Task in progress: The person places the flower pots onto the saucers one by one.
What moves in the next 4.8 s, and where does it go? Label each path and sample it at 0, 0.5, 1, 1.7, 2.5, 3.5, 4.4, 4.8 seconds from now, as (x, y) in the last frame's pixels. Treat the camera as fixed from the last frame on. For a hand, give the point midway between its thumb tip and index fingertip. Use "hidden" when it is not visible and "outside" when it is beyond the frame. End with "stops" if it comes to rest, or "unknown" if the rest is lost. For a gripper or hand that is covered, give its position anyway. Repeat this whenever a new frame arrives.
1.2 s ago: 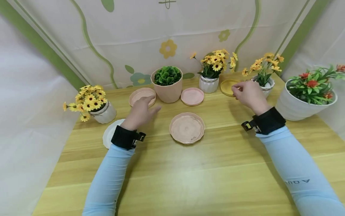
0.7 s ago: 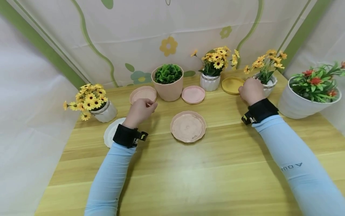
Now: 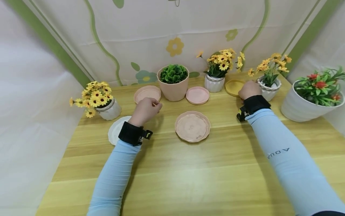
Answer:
yellow saucer: (236, 88) (235, 93) (230, 102) stops
left hand: (160, 106) (163, 105) (166, 107) (170, 110) (184, 98) (210, 74) (208, 72) (212, 76)
right hand: (247, 92) (249, 98) (244, 99) (241, 100) stops

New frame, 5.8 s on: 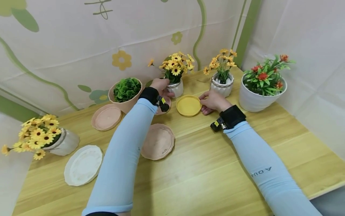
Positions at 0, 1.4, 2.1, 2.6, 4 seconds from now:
yellow saucer: (189, 106) (189, 108) (190, 112) stops
white pot of yellow daisies: (175, 81) (184, 88) (190, 95) stops
left hand: (168, 83) (176, 89) (183, 95) (185, 97) (180, 98)

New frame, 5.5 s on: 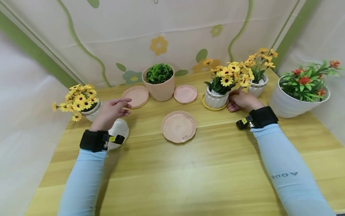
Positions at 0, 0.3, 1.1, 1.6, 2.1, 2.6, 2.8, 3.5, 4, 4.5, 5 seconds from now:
yellow saucer: (215, 106) (215, 106) (207, 106) stops
medium peach saucer: (135, 97) (135, 97) (135, 97) (136, 96) (136, 98) (140, 104) stops
left hand: (128, 100) (120, 98) (122, 102) (124, 102) (122, 104) (125, 108) stops
right hand: (229, 96) (230, 97) (205, 105) (184, 89) (184, 89) (186, 88) (186, 88) (186, 90) (181, 82) (175, 77) (172, 72)

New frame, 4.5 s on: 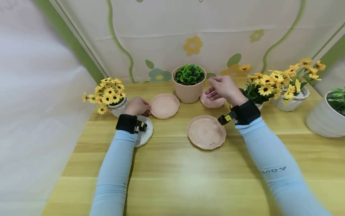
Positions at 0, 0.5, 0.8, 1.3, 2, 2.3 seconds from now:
right hand: (208, 79) (204, 74) (203, 74) (202, 76) (202, 76) (201, 79)

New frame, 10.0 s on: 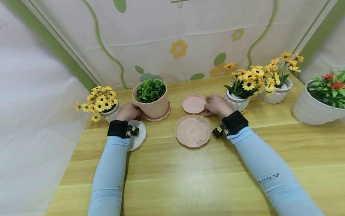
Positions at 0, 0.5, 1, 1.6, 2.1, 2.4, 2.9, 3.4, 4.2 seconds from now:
left hand: (142, 112) (137, 104) (98, 95) (86, 113) (103, 113) (105, 112) (109, 109) (106, 104) (107, 103)

